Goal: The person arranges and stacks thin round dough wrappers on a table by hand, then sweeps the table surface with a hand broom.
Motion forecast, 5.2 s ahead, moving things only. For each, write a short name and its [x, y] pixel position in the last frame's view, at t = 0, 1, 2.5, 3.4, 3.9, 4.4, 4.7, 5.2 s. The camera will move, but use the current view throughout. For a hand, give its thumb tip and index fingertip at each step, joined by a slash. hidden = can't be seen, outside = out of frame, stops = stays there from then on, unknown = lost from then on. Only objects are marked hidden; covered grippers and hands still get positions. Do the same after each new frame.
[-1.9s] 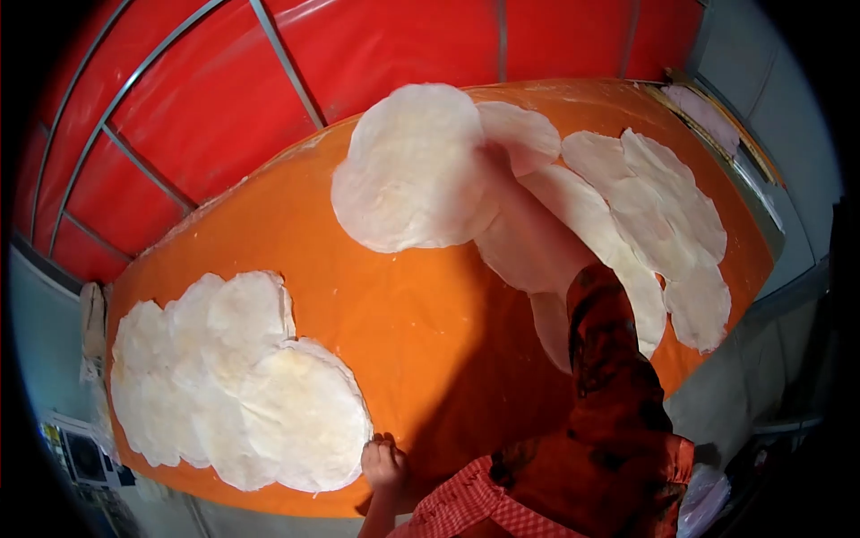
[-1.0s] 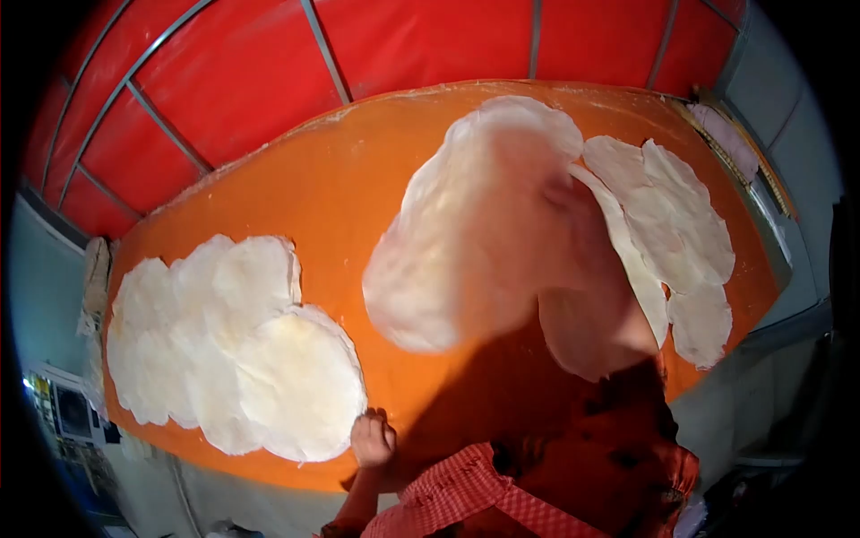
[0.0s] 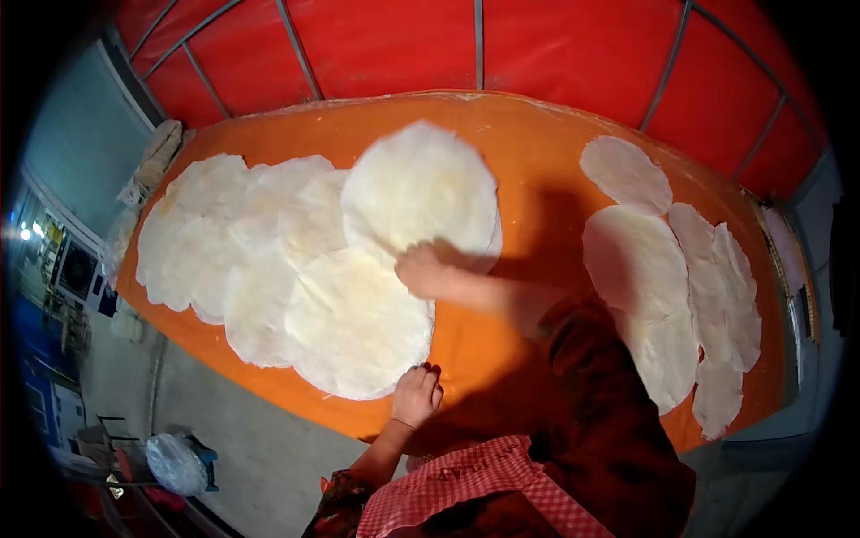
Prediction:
thin round dough wrapper: [421, 199] [419, 216] [432, 230] [443, 227] stops
thin round dough wrapper: [626, 174] [626, 174] [626, 174] [628, 178] [636, 214] [632, 261] [628, 261] [627, 236]
right hand: [410, 281]/[408, 269] [421, 262]/[412, 256] [397, 287]/[399, 288] [637, 210]/[635, 214] [668, 241]/[667, 245] [669, 304]/[670, 300] [666, 307]/[665, 312] [667, 223]/[669, 214]

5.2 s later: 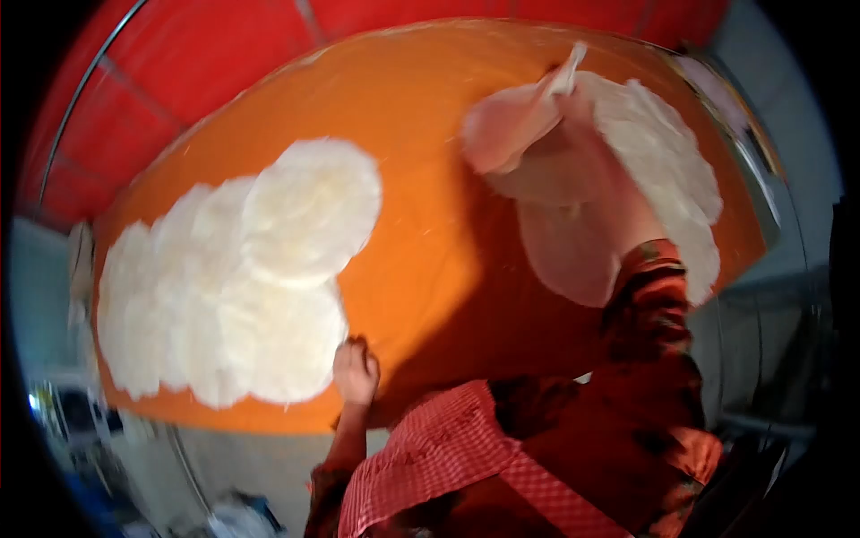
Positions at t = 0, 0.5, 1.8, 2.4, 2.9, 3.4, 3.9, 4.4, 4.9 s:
thin round dough wrapper: [517, 124] [339, 272] [365, 282] stops
thin round dough wrapper: [533, 147] [533, 147] [554, 150] [576, 143] [587, 220] [677, 259] stops
thin round dough wrapper: [578, 245] [578, 245] [578, 245] [578, 245] [578, 245] [578, 245] [578, 245] [597, 223] [549, 153]
left hand: [365, 355]/[363, 344] [364, 359]/[360, 355] [398, 376]/[398, 376] [428, 375]/[425, 370] [430, 375]/[426, 376] [427, 378]/[422, 375] [431, 376]/[426, 377] [433, 377]/[428, 375] [447, 377]/[444, 371]
right hand: [551, 94]/[551, 84] [383, 334]/[370, 329] [592, 201]/[593, 205] [608, 154]/[606, 155] [619, 232]/[614, 218] [740, 246]/[736, 230] [668, 294]/[668, 297] [645, 251]/[642, 253] [593, 247]/[568, 210]

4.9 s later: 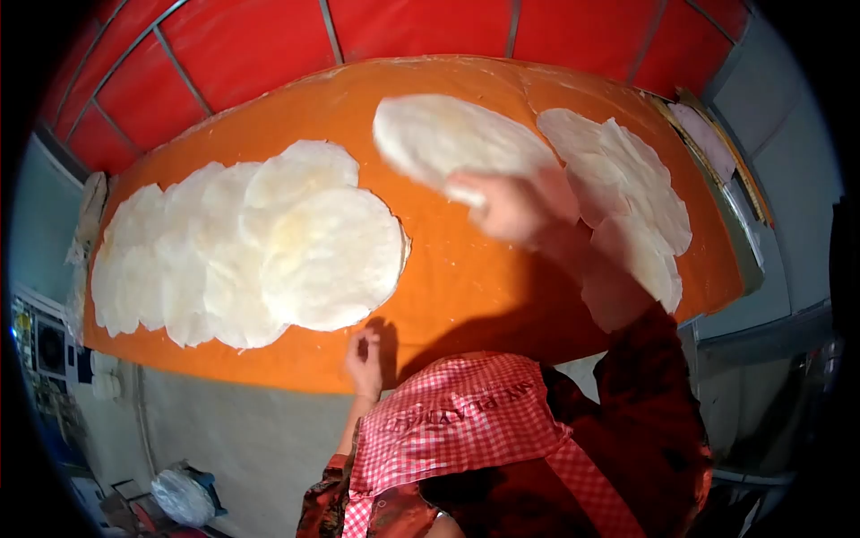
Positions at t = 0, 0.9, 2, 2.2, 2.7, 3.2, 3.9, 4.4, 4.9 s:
thin round dough wrapper: [632, 269] [632, 269] [632, 269] [632, 269] [632, 269] [632, 269] [624, 279] [691, 261] [724, 333]
thin round dough wrapper: [470, 152] [438, 260] [439, 254] [440, 253] [444, 149] [397, 174] stops
left hand: [372, 336]/[372, 333] [399, 314]/[405, 308] [399, 316]/[411, 310] [402, 310]/[413, 306] [409, 327]/[407, 325] [410, 328]/[408, 324] [414, 329]/[412, 328] stops
right hand: [476, 208]/[453, 177] [467, 198]/[467, 200] [426, 326]/[424, 312] [423, 320]/[420, 302] [412, 102]/[410, 102] [439, 287]/[436, 278] [648, 327]/[648, 328] [734, 259]/[730, 254] [756, 307]/[753, 304]

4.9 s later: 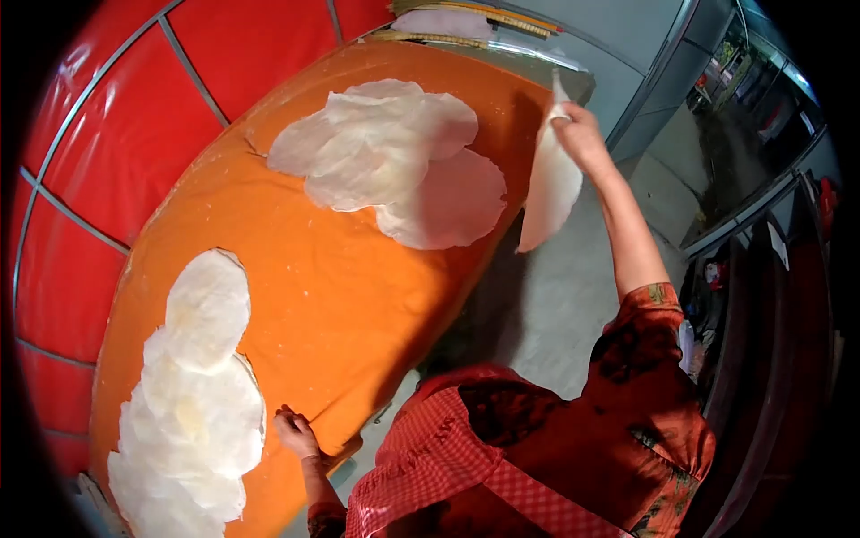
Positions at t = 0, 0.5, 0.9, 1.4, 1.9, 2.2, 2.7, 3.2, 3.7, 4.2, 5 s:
thin round dough wrapper: [551, 172] [401, 158] [391, 243] [408, 223] [396, 241] [393, 243] [360, 211] [276, 346] [295, 331] [188, 261] [273, 336]
left hand: [295, 417]/[294, 417] [302, 427]/[295, 422] [350, 417]/[342, 416] [478, 270]/[440, 246] [324, 295]/[318, 286] [329, 289]/[330, 291] [359, 358]/[358, 356] [303, 403]/[307, 401] [301, 395]/[306, 395] [314, 387]/[328, 400] [280, 371]/[280, 372]
right hand: [556, 119]/[552, 119] [454, 73]/[439, 64] [444, 217]/[437, 213] [445, 226]/[442, 224] [455, 234]/[447, 231] [455, 233]/[447, 231] [336, 152]/[327, 154] [243, 314]/[242, 313] [331, 277]/[333, 276] [194, 219]/[190, 225] [270, 256]/[262, 245]

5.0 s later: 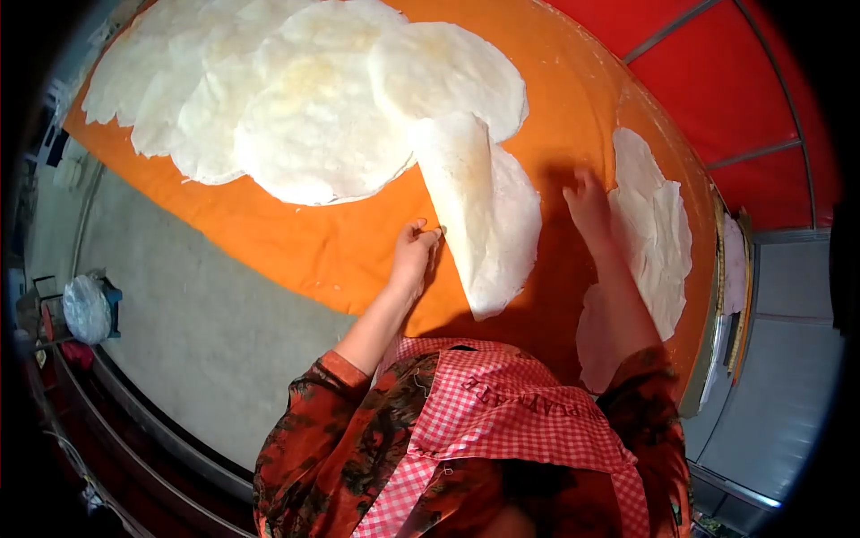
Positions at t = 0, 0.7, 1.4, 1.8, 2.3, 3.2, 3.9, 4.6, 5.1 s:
thin round dough wrapper: [481, 213] [489, 215] [460, 175] [443, 183] stops
thin round dough wrapper: [605, 336] [605, 336] [605, 336] [605, 336] [605, 336] [594, 327] [723, 266] [535, 261] [546, 258]
left hand: [439, 230]/[430, 223] [376, 276]/[374, 266] [337, 289]/[329, 300] [331, 313]/[333, 319] [497, 343]/[495, 333] [493, 329]/[492, 325] [510, 271]/[514, 273] [501, 254]/[500, 243] [536, 233]/[543, 221]
right hand: [566, 189]/[574, 175] [537, 230]/[535, 221] [590, 131]/[578, 102] [556, 227]/[561, 213] [596, 351]/[597, 349] [636, 364]/[632, 363] [708, 321]/[715, 301] [578, 343]/[580, 338] [575, 312]/[569, 312]

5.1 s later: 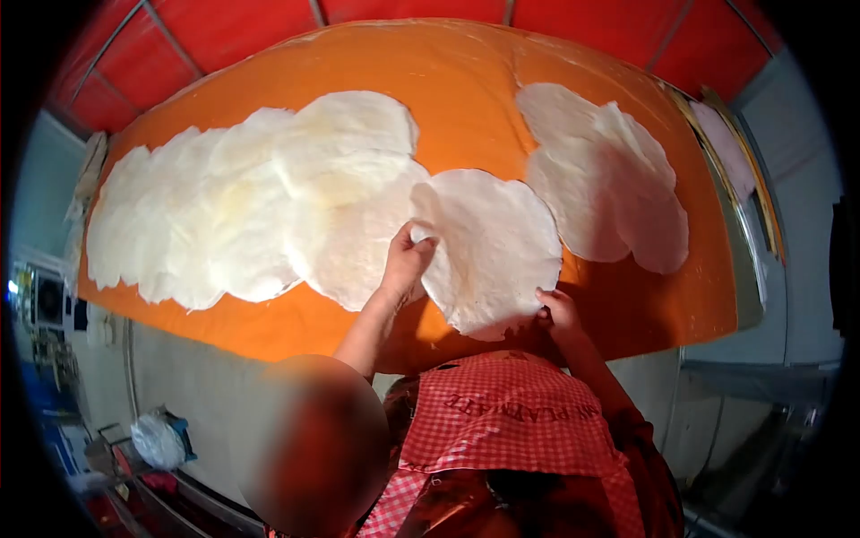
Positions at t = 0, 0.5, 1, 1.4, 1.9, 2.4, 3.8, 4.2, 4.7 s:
thin round dough wrapper: [484, 253] [373, 229] stops
thin round dough wrapper: hidden hidden hidden hidden [642, 168] [633, 158] [449, 115] stops
thin round dough wrapper: [654, 229] [654, 229] [654, 229] [654, 229] [654, 229] [654, 229] [654, 229] [654, 229] [654, 207]
left hand: [433, 241]/[434, 227] [308, 264]/[306, 252] [322, 280]/[318, 285] [324, 281]/[318, 281] [503, 289]/[503, 277] [502, 280]/[505, 268] stops
right hand: [537, 289]/[534, 292] [444, 222]/[446, 222] [445, 226]/[445, 224] [453, 225]/[456, 222] [628, 215]/[625, 216] [663, 183]/[661, 182] [496, 144]/[500, 141] [607, 178]/[613, 174] [677, 233]/[673, 235]

